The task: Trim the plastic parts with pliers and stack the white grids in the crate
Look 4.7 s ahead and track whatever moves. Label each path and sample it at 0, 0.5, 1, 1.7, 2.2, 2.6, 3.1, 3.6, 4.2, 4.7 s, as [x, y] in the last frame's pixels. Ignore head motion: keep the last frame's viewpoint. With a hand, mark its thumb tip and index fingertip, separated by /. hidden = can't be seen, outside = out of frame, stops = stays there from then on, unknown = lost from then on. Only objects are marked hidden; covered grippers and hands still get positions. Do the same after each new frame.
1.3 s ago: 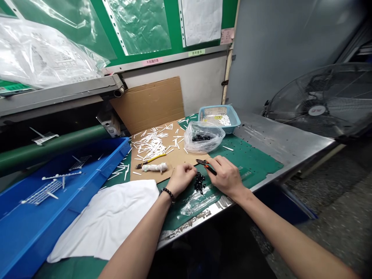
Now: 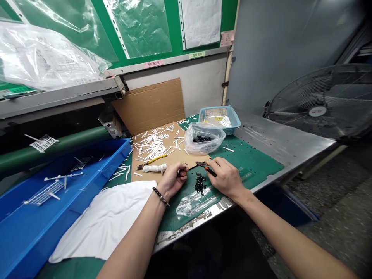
orange and black pliers: [206, 167] [203, 169] [203, 172] [202, 172] [205, 168] [206, 167] [205, 168] [202, 168] [201, 171] [202, 174]
small black plastic parts: [180, 172] [191, 169] [192, 168] [192, 169] [182, 174] [184, 171] [188, 169] [191, 166] [190, 168] [192, 169]
left hand: [187, 167]/[183, 168] [192, 169]/[190, 167] [193, 169]/[192, 167] [194, 170]/[193, 169] [190, 167]/[191, 166] [198, 174]/[200, 174] [191, 168]/[191, 170] [192, 167]/[190, 168] [192, 168]/[192, 168] [193, 169]/[193, 171]
right hand: [209, 170]/[206, 165] [205, 172]/[203, 166] [205, 173]/[202, 166] [205, 174]/[202, 168] [208, 171]/[208, 170] [209, 168]/[208, 167] [209, 170]/[206, 167] [207, 172]/[203, 166] [206, 174]/[202, 169] [206, 173]/[205, 174]

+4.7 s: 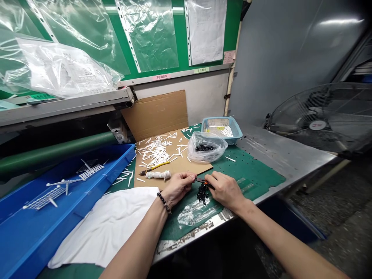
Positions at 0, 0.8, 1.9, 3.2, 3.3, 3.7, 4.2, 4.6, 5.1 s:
orange and black pliers: [205, 183] [210, 175] [204, 179] [204, 183] [204, 181] [207, 175] [209, 172] [212, 169] [210, 172]
left hand: [197, 177]/[196, 179] [200, 186]/[202, 188] [194, 178]/[194, 176] [198, 178]/[191, 183] [198, 178]/[191, 183] [197, 144]/[194, 146] [199, 143]/[204, 139] [209, 193]/[205, 190] [199, 186]/[195, 185]
right hand: [209, 182]/[207, 183] [213, 177]/[209, 174] [209, 183]/[204, 178] [207, 183]/[206, 183] [208, 182]/[207, 182] [211, 177]/[208, 173] [214, 175]/[210, 171] [216, 173]/[214, 168] [213, 175]/[211, 170]

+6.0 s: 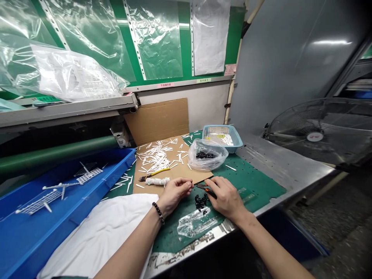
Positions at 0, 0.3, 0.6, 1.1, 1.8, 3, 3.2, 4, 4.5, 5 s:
left hand: [193, 184]/[192, 182] [194, 186]/[193, 187] [195, 187]/[193, 190] [196, 189]/[193, 192] [197, 191]/[197, 193] [196, 187]/[194, 184] [196, 188]/[193, 185] [199, 189]/[196, 188] [196, 194]/[197, 195] [194, 192]/[194, 193]
right hand: [209, 191]/[205, 184] [209, 192]/[204, 185] [208, 192]/[203, 185] [208, 192]/[205, 190] [212, 187]/[210, 185] [210, 191]/[207, 187] [210, 191]/[206, 187] [209, 192]/[207, 191] [212, 188]/[209, 185] [212, 188]/[209, 185]

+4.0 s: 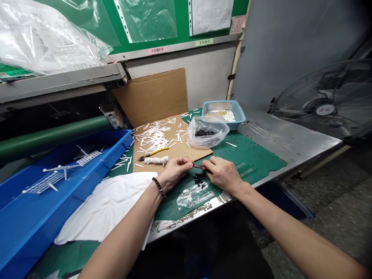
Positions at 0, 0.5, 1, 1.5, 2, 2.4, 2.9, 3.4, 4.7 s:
orange and black pliers: [203, 167] [206, 161] [205, 162] [202, 164] [202, 166] [201, 165] [203, 166] [203, 164] [211, 184]
left hand: [196, 165]/[193, 165] [193, 170]/[194, 171] [192, 168]/[191, 169] [192, 163]/[191, 161] [193, 162]/[190, 166] [194, 163]/[190, 167] [196, 165]/[192, 168] [192, 163]/[189, 165] [194, 176]/[196, 177]
right hand: [207, 168]/[205, 167] [210, 164]/[206, 161] [210, 165]/[207, 161] [208, 166]/[204, 162] [208, 167]/[203, 162] [207, 167]/[202, 161] [209, 167]/[207, 166] [208, 167]/[205, 160] [221, 188]/[208, 183]

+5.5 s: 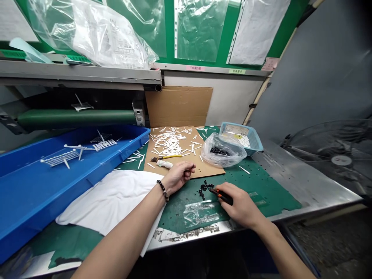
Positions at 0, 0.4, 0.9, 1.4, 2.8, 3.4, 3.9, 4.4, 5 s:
orange and black pliers: [220, 195] [222, 184] stops
small black plastic parts: [194, 167] [199, 171] [210, 178] [211, 179] hidden [207, 177] [211, 180] [211, 181] [207, 176]
left hand: [194, 165]/[194, 167] [200, 171]/[198, 173] [212, 177]/[206, 182] [215, 177]/[209, 183] [208, 199]/[210, 199] [210, 176]/[206, 177] [214, 180]/[207, 182] [215, 182]/[208, 185] [207, 178]/[204, 178]
right hand: [223, 197]/[214, 190] [223, 187]/[217, 177] [223, 187]/[219, 178] [222, 186]/[219, 180] [224, 187]/[222, 180] [223, 187]/[220, 181] [223, 188]/[219, 183] [223, 188]/[220, 185] [224, 187]/[222, 183]

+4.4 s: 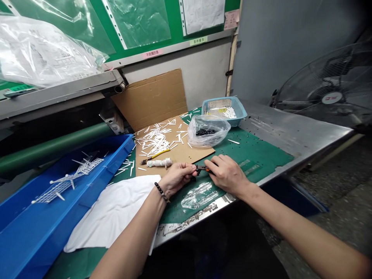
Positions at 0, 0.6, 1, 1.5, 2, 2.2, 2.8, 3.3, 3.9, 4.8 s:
left hand: [198, 168]/[194, 172] [191, 165]/[189, 167] [191, 173]/[191, 173] [194, 178]/[192, 179] [195, 168]/[192, 172] [195, 165]/[193, 168] [196, 165]/[193, 169] [197, 164]/[194, 169] [195, 165]/[193, 167] [197, 170]/[195, 176]

